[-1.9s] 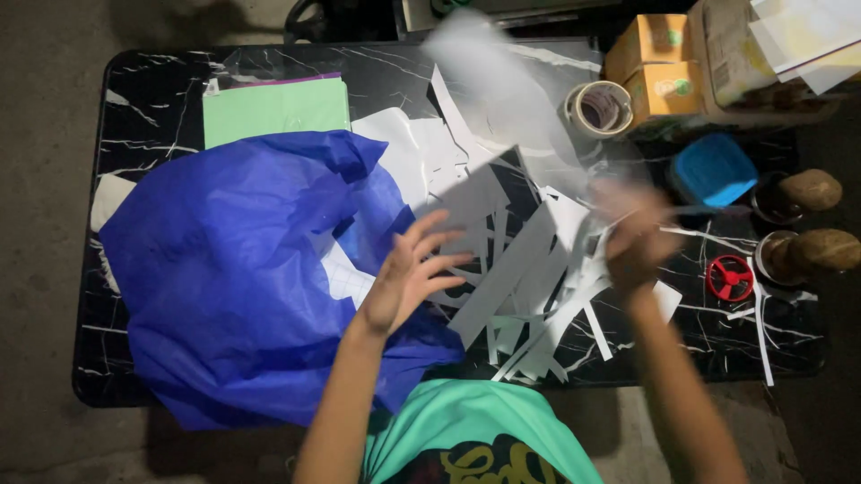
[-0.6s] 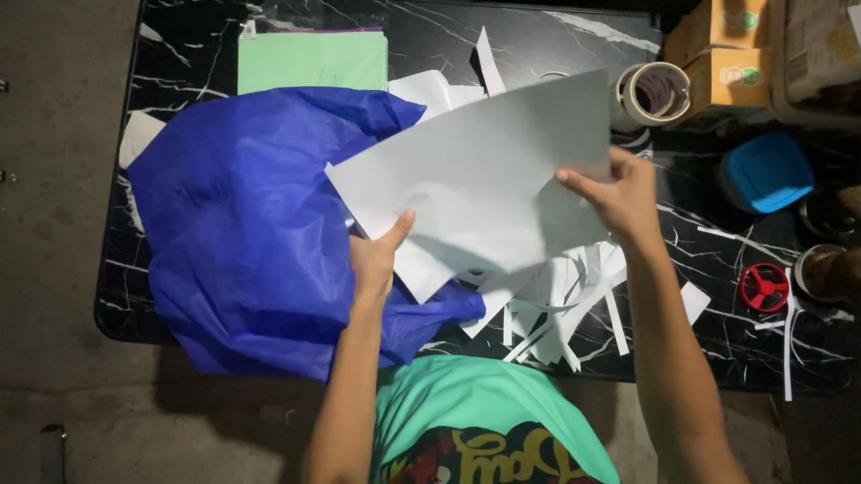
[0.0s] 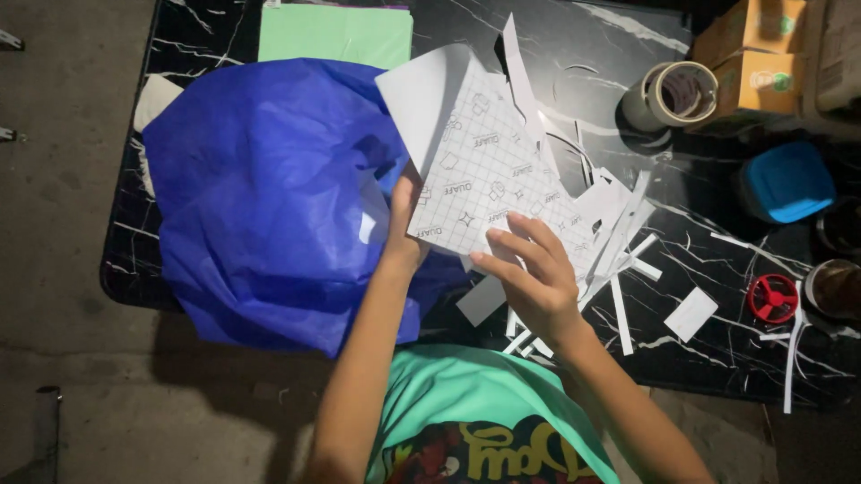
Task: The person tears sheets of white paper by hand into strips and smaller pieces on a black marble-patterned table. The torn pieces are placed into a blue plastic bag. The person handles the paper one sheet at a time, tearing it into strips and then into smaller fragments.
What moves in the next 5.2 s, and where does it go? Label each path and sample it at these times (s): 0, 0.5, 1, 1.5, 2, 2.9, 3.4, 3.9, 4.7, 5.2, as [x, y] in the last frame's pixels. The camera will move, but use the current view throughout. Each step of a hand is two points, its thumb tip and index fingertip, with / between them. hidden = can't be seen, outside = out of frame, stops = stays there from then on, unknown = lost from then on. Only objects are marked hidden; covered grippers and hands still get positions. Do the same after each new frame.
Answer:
blue bag: [276, 202] [276, 202] [276, 202] [298, 208] [292, 219] [292, 189] [276, 214] [296, 200] [275, 221] [276, 219]
large white sheet with grid-printed backing: [484, 168] [491, 164] [535, 162] [526, 167] [436, 268] [403, 208] hidden hidden hidden hidden
curled glossy white sheet: [459, 92] [459, 92] [459, 92] [459, 92] [459, 92] [459, 92] [459, 92] [459, 92] [440, 63] [476, 71]
long wide white paper strip: [564, 239] [564, 239] [564, 239] [564, 239] [564, 239] [564, 239] [564, 239] [581, 167] [637, 180] [637, 180]
left hand: [436, 175]/[441, 151] [437, 208]/[466, 192] [441, 259]/[422, 222] [419, 326]/[405, 304] [480, 392]/[469, 367] [483, 397]/[472, 376] [258, 327]/[239, 291] [243, 333]/[240, 310] [148, 381]/[168, 349] [164, 346]/[200, 348]
right hand: [493, 255]/[478, 253] [461, 257]/[456, 229] [549, 210]/[552, 177] [544, 211]/[539, 185] [449, 256]/[422, 235] [357, 253]/[360, 205] [582, 251]/[560, 211] [602, 199]/[622, 164] [428, 180]/[447, 123] [518, 127]/[515, 142]

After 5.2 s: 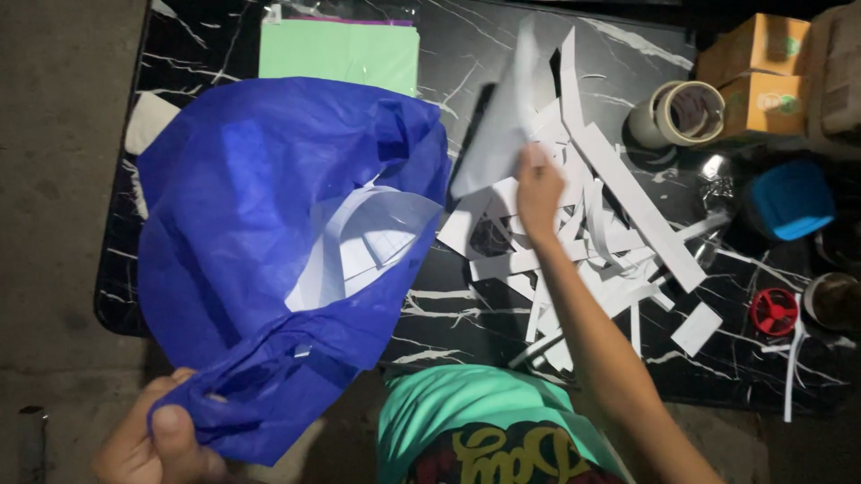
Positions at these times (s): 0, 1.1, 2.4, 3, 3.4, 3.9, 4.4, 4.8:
blue bag: [282, 255] [304, 227] [290, 235] [274, 243] [300, 229] [342, 227] stops
curled glossy white sheet: [498, 121] [560, 250] [398, 287] hidden hidden hidden hidden hidden
small white paper rectangle: [697, 328] [697, 328] [697, 328] [697, 328] [697, 328] [697, 328] [712, 311] [720, 291]
narrow white paper strip: [531, 258] [531, 258] [531, 258] [531, 258] [531, 258] [531, 258] [531, 258] [574, 239]
left hand: [172, 401]/[207, 397] [449, 278]/[472, 250] [394, 325]/[368, 292] [433, 391]/[422, 375] [386, 321]/[355, 308] [530, 262]/[522, 233] [534, 285]/[531, 242] [539, 270]/[531, 247]
right hand: [522, 153]/[518, 167] [591, 295]/[535, 244] [408, 291]/[399, 266] [326, 260]/[327, 240] [587, 273]/[583, 250] [657, 345]/[692, 335] [692, 316]/[728, 312] [722, 304]/[732, 300]

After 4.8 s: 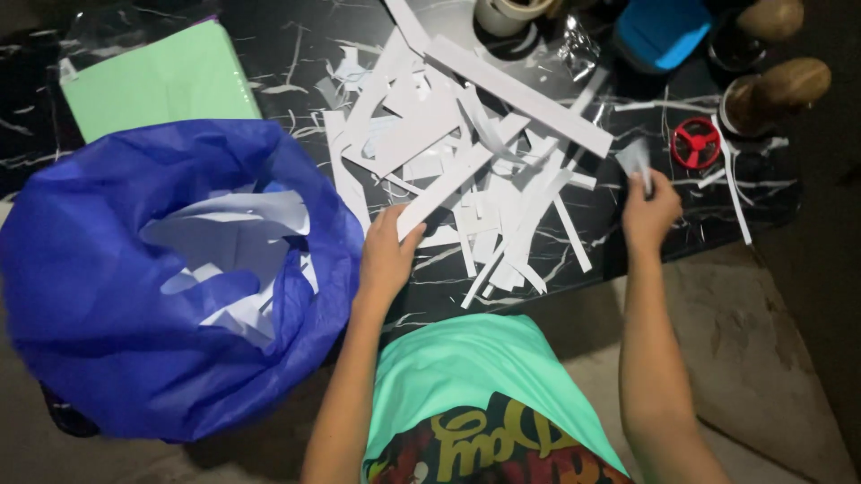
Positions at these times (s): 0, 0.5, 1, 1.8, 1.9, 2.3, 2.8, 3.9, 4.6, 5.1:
blue bag: [175, 280] [171, 287] [149, 294] [141, 302] [141, 301] [131, 307] [149, 303] [159, 303] [139, 297] [171, 303]
small white paper rectangle: [635, 161] [475, 181] [333, 213] [285, 275] hidden hidden hidden hidden hidden hidden
long wide white paper strip: [519, 95] [519, 95] [519, 95] [519, 95] [519, 95] [519, 95] [519, 95] [518, 103] [486, 164] [486, 164]
narrow white paper strip: [455, 177] [387, 218] stops
left hand: [421, 228]/[407, 208] [301, 298]/[263, 280] [313, 369]/[297, 350] [328, 398]/[310, 369] [324, 399]/[306, 370] [319, 396]/[315, 371] [275, 346]/[266, 337] [305, 254]/[302, 236] [352, 361]/[342, 358] [358, 349]/[349, 321]
right hand: [630, 177]/[640, 169] [474, 201]/[470, 172] [339, 242]/[309, 221] [275, 291]/[237, 256] [277, 288]/[253, 250] [277, 275]/[273, 257] [301, 285]/[283, 259] [569, 183]/[570, 172] [280, 323]/[284, 298] [494, 64]/[473, 60]

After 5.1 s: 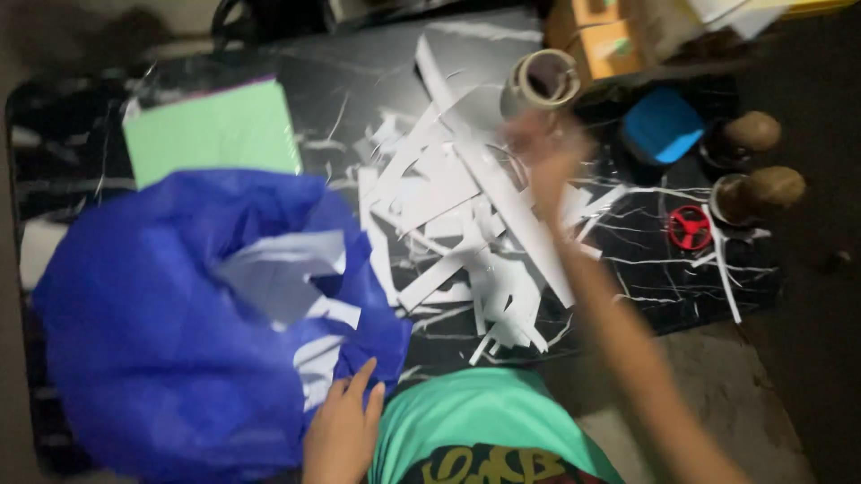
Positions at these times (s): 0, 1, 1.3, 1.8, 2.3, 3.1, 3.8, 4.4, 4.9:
blue bag: [209, 323] [179, 331] stops
long wide white paper strip: [522, 226] [496, 209] [523, 193] [524, 275] [571, 225] [394, 276] [424, 281] [430, 287] [412, 318]
narrow white paper strip: [441, 276] [441, 276] [441, 276] [486, 263] [477, 243] [455, 249] hidden hidden hidden
left hand: [380, 387]/[372, 358] [423, 312]/[412, 294] [431, 287]/[396, 246] [485, 274]/[435, 215] [454, 246]/[425, 222] [456, 301]/[463, 281] [459, 250]/[443, 251] [458, 268]/[455, 262] [441, 262]/[466, 264]
right hand: [535, 139]/[516, 134] [528, 277]/[542, 236] [576, 277]/[566, 238] [569, 324]/[552, 297] [599, 294]/[589, 276] [502, 299]/[493, 271] [499, 230]/[505, 209] [514, 211]/[507, 208] [496, 229]/[488, 224]

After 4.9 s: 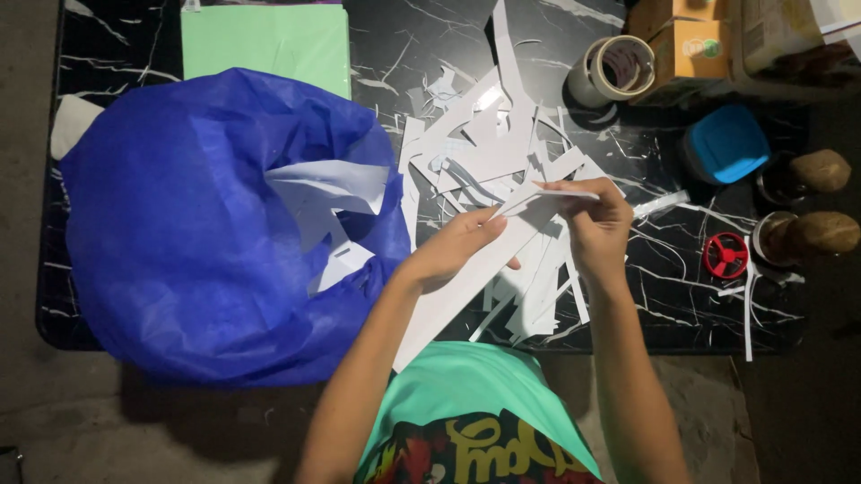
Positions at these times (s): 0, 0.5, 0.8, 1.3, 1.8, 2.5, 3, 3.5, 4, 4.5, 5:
long wide white paper strip: [471, 269] [485, 281] [481, 282] [432, 247] [411, 270] [404, 286] [409, 280] [421, 268] [428, 269] [424, 260] [385, 278]
small torn white paper piece: hidden [584, 180] [562, 173] [533, 186] hidden hidden hidden hidden hidden hidden hidden
left hand: [504, 222]/[523, 231] [510, 235]/[526, 233] [515, 243]/[517, 239] [438, 216]/[439, 190] [422, 230]/[432, 217] [417, 226]/[423, 205] [436, 232]/[442, 225] [443, 257]/[450, 236] [447, 277]/[461, 250] [429, 252]/[430, 230] [361, 235]/[368, 222]
right hand: [565, 200]/[560, 192] [591, 181]/[591, 173] [564, 167]/[576, 168] [525, 191]/[535, 172] [475, 167]/[446, 164] [432, 206]/[421, 185] [446, 191]/[450, 192] [462, 201]/[462, 215] [480, 218]/[477, 229] [466, 179]/[447, 186] [456, 201]/[452, 202]

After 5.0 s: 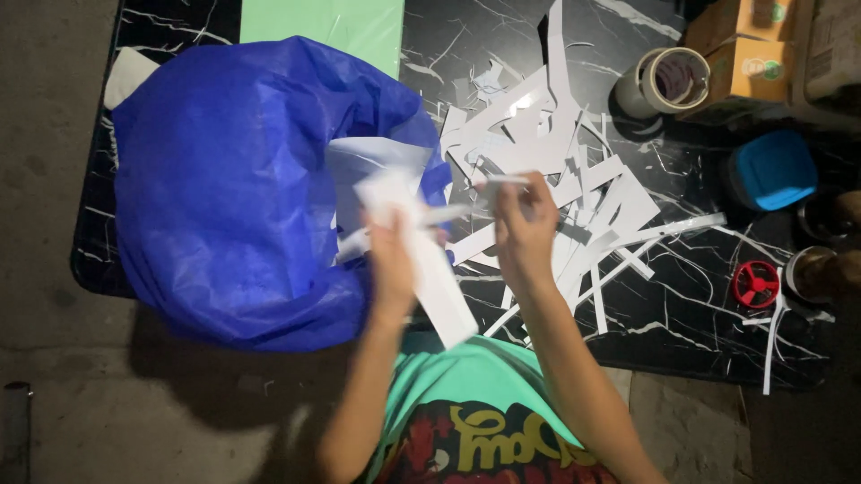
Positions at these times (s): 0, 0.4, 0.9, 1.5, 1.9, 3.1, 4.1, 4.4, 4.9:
long wide white paper strip: [420, 258] [381, 234] [110, 245] [342, 191] [399, 189] [392, 258] [489, 243] [492, 251] [496, 249]
thin torn white paper strip: [484, 195] [474, 239] [542, 221] hidden hidden hidden hidden hidden hidden
left hand: [403, 212]/[411, 200] [340, 181]/[347, 168] outside [313, 162]/[281, 124] [395, 187]/[380, 146] [400, 234]/[402, 247] [483, 288]/[482, 200] [465, 280]/[486, 241] [452, 301]/[484, 262]
right hand: [505, 189]/[499, 191] [500, 229]/[496, 228] [545, 209]/[542, 208] [433, 220]/[417, 198] [460, 214]/[460, 204] [417, 237]/[420, 222] [535, 186]/[537, 168] [555, 194]/[542, 196] [553, 216]/[537, 222]

